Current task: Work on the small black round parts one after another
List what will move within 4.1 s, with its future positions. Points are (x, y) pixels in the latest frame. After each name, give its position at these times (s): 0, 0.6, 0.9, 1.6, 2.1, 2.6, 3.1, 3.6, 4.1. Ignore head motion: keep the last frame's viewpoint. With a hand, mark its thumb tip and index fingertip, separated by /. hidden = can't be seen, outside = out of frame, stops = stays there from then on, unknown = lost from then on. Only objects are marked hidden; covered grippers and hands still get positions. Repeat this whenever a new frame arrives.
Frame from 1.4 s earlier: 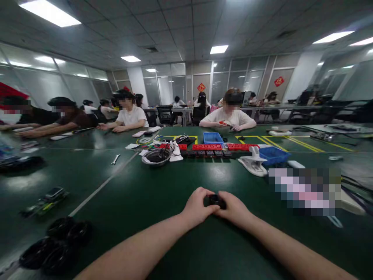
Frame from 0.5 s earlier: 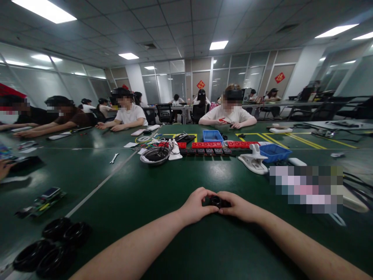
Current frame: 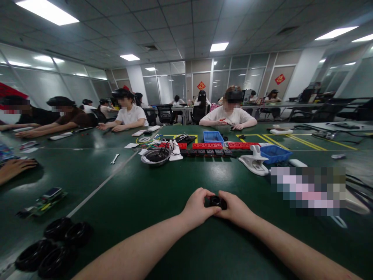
right hand: (215, 212)/(221, 206) (218, 213)/(213, 205) (218, 212)/(214, 206) (212, 209)/(216, 203) (219, 214)/(218, 208) (219, 214)/(218, 207) (213, 210)/(217, 204) (219, 214)/(218, 208) (219, 214)/(218, 208)

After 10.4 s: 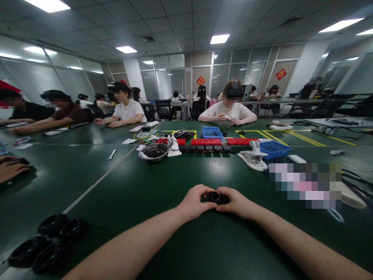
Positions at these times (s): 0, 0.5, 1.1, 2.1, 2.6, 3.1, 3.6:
small black round part (lower piece): (213, 199) (212, 199) (212, 199) (211, 198) (210, 200) (209, 198) (204, 195)
small black round part (upper ring): (214, 196) (213, 196) (214, 196) (213, 195) (214, 197) (227, 186) (225, 192)
left hand: (217, 207)/(217, 195) (216, 206)/(215, 195) (216, 205)/(216, 194) (215, 205)/(214, 194) (215, 209)/(212, 196) (216, 207)/(214, 195) (211, 203)/(207, 193)
right hand: (217, 209)/(218, 202) (212, 211)/(211, 196) (217, 208)/(214, 202) (212, 210)/(215, 200) (211, 203)/(209, 189) (220, 189)/(221, 180) (221, 196)/(222, 191)

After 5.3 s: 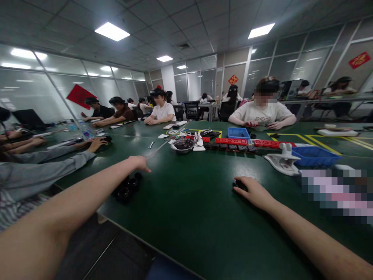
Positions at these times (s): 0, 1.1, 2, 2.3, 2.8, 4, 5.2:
small black round part (upper ring): (241, 184) (232, 181) (141, 160) (133, 162) (136, 172) (135, 175) (135, 175)
black round ring part: (124, 194) (124, 194) (124, 194) (124, 194) (124, 194) (124, 194) (203, 202)
left hand: (158, 169)/(151, 166) (239, 188)/(237, 180) (146, 164)/(145, 158) (136, 167)/(140, 160) (138, 175)/(142, 170) (122, 196)/(112, 193) (210, 217)/(201, 202)
right hand: (235, 188)/(234, 179) (245, 175)/(243, 168) (243, 176)/(242, 170) (243, 176)/(242, 170) (242, 176)/(242, 170) (242, 177)/(241, 172) (245, 176)/(237, 177)

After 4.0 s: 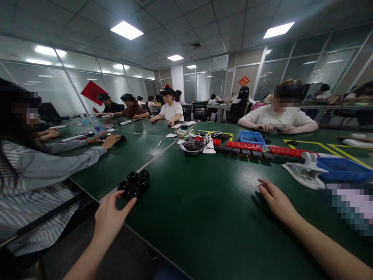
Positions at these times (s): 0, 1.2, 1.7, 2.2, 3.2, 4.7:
black round ring part: (133, 192) (216, 211) (259, 210) (259, 209) (256, 201) (253, 201)
left hand: (132, 196)/(122, 191) (226, 229)/(214, 211) (273, 227)/(257, 208) (268, 227)/(254, 207) (259, 219)/(260, 194) (259, 214)/(256, 198)
right hand: (260, 187)/(258, 181) (273, 190)/(260, 189) unknown

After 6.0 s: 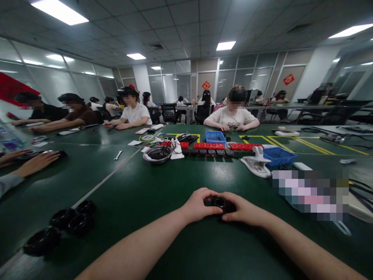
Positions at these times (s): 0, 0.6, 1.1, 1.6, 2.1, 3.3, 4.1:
right hand: (223, 219)/(215, 200) (225, 216)/(219, 207) (222, 217)/(224, 206) (221, 217)/(215, 200) (224, 214)/(218, 206) (224, 216)/(215, 202) (223, 217)/(219, 206)

